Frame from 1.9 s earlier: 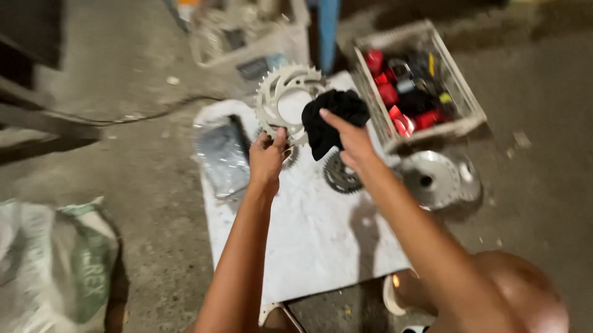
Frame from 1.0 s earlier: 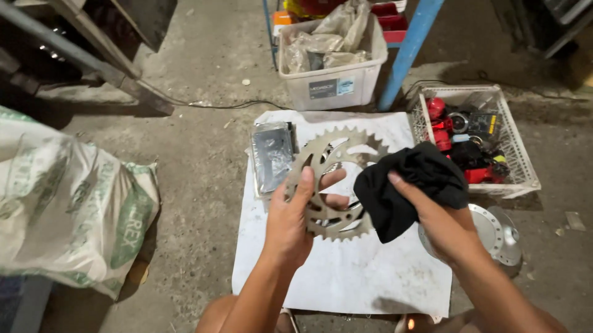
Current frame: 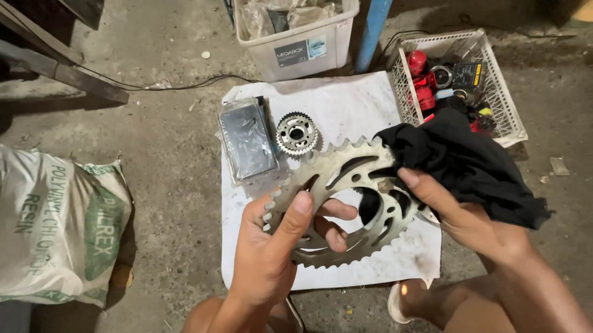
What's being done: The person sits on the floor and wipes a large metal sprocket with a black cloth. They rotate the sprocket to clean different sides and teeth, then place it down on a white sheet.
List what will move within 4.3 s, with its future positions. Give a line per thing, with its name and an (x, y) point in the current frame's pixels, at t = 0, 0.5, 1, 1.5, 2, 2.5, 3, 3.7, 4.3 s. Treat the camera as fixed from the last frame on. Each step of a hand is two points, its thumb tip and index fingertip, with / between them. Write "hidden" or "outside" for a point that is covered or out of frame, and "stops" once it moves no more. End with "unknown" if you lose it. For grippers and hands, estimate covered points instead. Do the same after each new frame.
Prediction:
large silver sprocket: (341, 203) (347, 205) (345, 206) (344, 214) (343, 210) (334, 201) (337, 206) (328, 198) (323, 194)
black cloth: (459, 168) (461, 166) (444, 165) (457, 166) (447, 160) (498, 101) (444, 166) (440, 164) (493, 120)
left hand: (305, 203)/(329, 195) (311, 201)/(332, 205) (312, 196)/(329, 191) (307, 199)/(326, 199) (307, 195)/(326, 190) (284, 184)/(307, 189) (294, 193)/(313, 196) (280, 187)/(306, 185) (272, 192)/(298, 194)
right hand: (410, 174)/(412, 152) (474, 139)/(433, 138) (397, 172)/(401, 149) (417, 192)/(408, 147) (399, 174)/(394, 150) outside/(540, 60) (394, 175)/(404, 145) (403, 149)/(390, 157) (517, 95)/(472, 91)

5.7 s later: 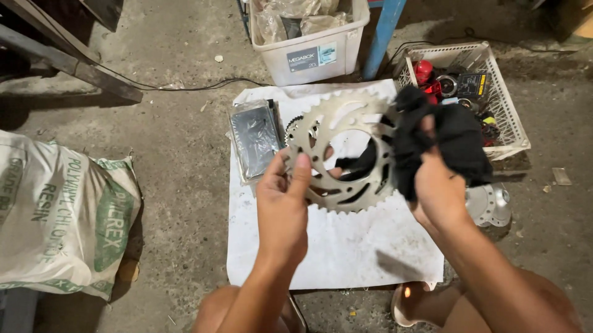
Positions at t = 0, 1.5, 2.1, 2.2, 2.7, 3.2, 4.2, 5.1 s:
large silver sprocket: (345, 151) (343, 195) (343, 204) (339, 204) (334, 198) (332, 197) (326, 183) (331, 187)
black cloth: (438, 142) (407, 201) (478, 181) (410, 205) (423, 195) (441, 190) (432, 210) (416, 215)
left hand: (302, 156)/(306, 144) (334, 196)/(338, 176) (314, 188)/(314, 168) (312, 185)/(313, 162) (307, 185)/(308, 160) (306, 182)/(304, 159) (308, 182)/(300, 157) (316, 188)/(308, 161)
right hand: (426, 148)/(414, 140) (393, 188)/(372, 155) (455, 161)/(470, 114) (358, 200)/(366, 151) (380, 170)/(377, 131) (405, 173)/(435, 161) (401, 196)/(384, 155) (381, 185)/(380, 172)

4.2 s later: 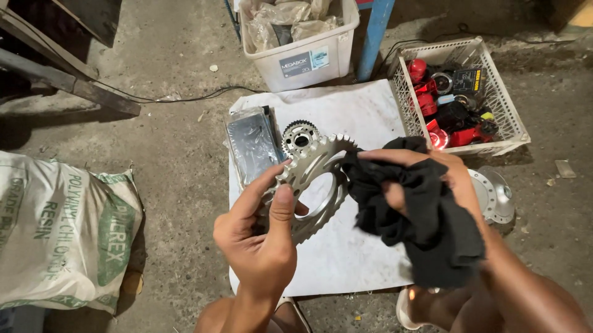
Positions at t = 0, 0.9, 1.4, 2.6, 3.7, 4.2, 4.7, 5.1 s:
large silver sprocket: (310, 190) (316, 194) (314, 192) (334, 192) (336, 192) (361, 192) (343, 207) (334, 203)
black cloth: (417, 211) (405, 217) (388, 206) (383, 203) (369, 213) (375, 207) (362, 220) (370, 225)
left hand: (293, 190)/(284, 166) (301, 195)/(292, 170) (300, 191)/(293, 169) (322, 198)/(319, 176) (321, 207)/(317, 183) (330, 213)/(351, 166) (329, 207)/(336, 208) (318, 207)/(323, 209)
right hand: (385, 199)/(368, 159) (369, 188)/(369, 176) (380, 165)/(363, 166) (384, 185)/(375, 166) (367, 179)/(358, 147) (385, 180)/(374, 160) (357, 213)/(345, 193) (355, 210)/(362, 191)

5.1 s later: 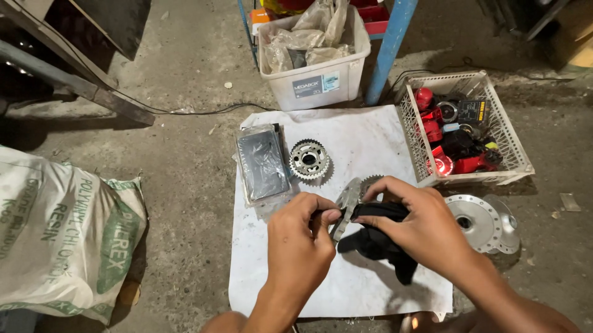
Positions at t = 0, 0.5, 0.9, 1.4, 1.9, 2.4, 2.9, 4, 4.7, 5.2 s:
large silver sprocket: (345, 215) (340, 220) (333, 225) (335, 236) (342, 243) (339, 219) (334, 224) (344, 228) (337, 227) (338, 217)
black cloth: (378, 237) (375, 240) (370, 236) (367, 234) (378, 243) (376, 241) (368, 240) (381, 235) (372, 223) (378, 235)
left hand: (329, 217)/(334, 219) (324, 209)/(330, 211) (311, 201)/(316, 207) (320, 206)/(326, 209) (326, 215)/(333, 216) (325, 211)/(330, 213) (313, 204)/(322, 205) (317, 209)/(323, 211) (319, 216)/(328, 212) (319, 202)/(325, 207)
right hand: (364, 223)/(371, 205) (356, 221)/(353, 214) (359, 275)/(339, 212) (353, 263)/(347, 215) (359, 240)/(355, 230) (356, 244)/(353, 227) (346, 274)/(341, 222) (367, 264)/(358, 219) (353, 254)/(348, 201) (358, 215)/(346, 208)

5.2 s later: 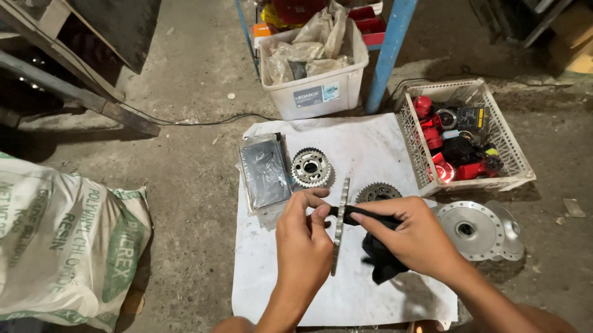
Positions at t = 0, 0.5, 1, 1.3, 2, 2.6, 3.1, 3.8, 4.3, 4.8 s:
large silver sprocket: (340, 225) (339, 217) (344, 212) (345, 217) (335, 224) (343, 237) (340, 226) (344, 232) stops
black cloth: (380, 242) (371, 244) (378, 243) (375, 245) (366, 241) (368, 241) (370, 248) (375, 247) (377, 249) (382, 249)
left hand: (321, 210)/(326, 215) (323, 207)/(327, 217) (326, 207)/(332, 214) (329, 207)/(338, 213) (310, 201)/(320, 204) (327, 209)/(339, 214) (329, 212)/(335, 220) (332, 211)/(337, 220) (336, 211)/(340, 218) (337, 216)/(340, 221)
right hand: (360, 223)/(348, 216) (359, 223)/(348, 213) (369, 218)/(358, 212) (371, 216)/(362, 211) (347, 281)/(342, 203) (355, 247)/(362, 221) (356, 250)/(354, 223) (364, 222)/(357, 215) (368, 224)/(360, 221) (368, 219)/(362, 219)

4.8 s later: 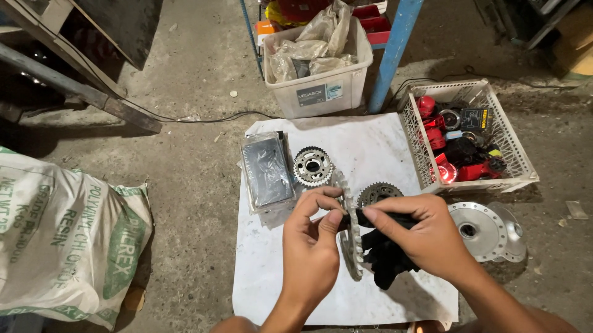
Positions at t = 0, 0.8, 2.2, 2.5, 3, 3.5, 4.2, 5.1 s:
large silver sprocket: (349, 227) (349, 235) (353, 241) (341, 227) (351, 232) (347, 212) (342, 224) (342, 224)
black cloth: (386, 248) (386, 238) (383, 237) (379, 238) (382, 243) (383, 239) (379, 244) (376, 234)
left hand: (341, 214)/(344, 220) (323, 206)/(329, 206) (335, 212)/(340, 219) (318, 203)/(328, 204) (329, 208)/(333, 214) (333, 208)/(337, 215) (316, 198)/(328, 202) (316, 197)/(326, 206)
right hand: (372, 217)/(366, 217) (364, 250)/(357, 214) (355, 250)/(368, 236) (356, 263)/(352, 226) (370, 218)/(363, 214) (367, 212)/(362, 208) (359, 227)/(353, 221) (353, 253)/(350, 214)

